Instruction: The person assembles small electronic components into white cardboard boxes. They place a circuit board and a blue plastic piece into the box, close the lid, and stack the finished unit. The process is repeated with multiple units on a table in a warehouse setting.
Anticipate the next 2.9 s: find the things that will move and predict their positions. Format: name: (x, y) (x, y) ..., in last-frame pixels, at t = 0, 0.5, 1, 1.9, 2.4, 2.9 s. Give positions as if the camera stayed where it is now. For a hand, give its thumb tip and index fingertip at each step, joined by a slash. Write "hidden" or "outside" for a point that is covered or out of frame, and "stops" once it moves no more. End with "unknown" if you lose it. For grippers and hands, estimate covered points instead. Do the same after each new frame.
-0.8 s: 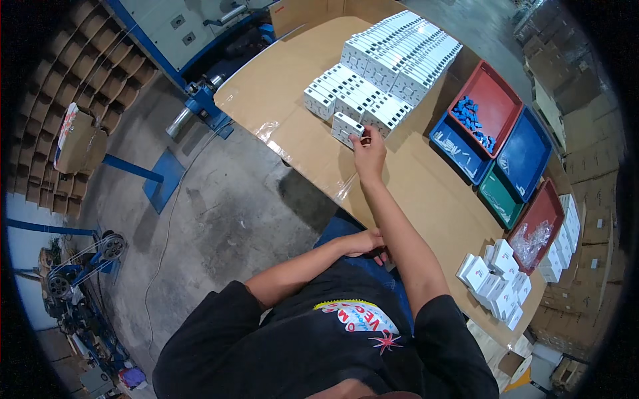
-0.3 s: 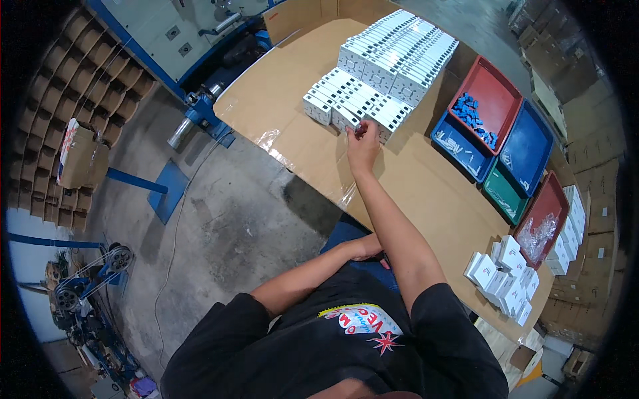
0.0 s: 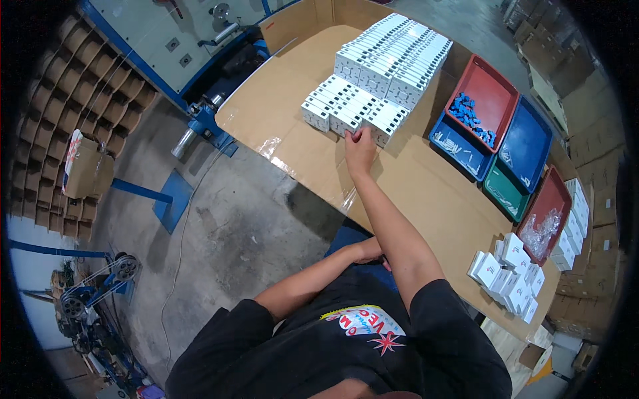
small white cardboard box: (475, 264) (475, 264) (475, 264) (474, 261) (473, 266) (457, 257)
left hand: (403, 245)/(407, 248) (393, 244)/(400, 249) (397, 243)/(408, 247) (407, 231)/(421, 238) (445, 249)/(450, 245) (455, 264)/(457, 239)
right hand: (345, 132)/(356, 136) (377, 169)/(379, 168) (454, 259)/(461, 250) (468, 274)/(481, 256) (455, 280)/(482, 250) (441, 280)/(470, 249)

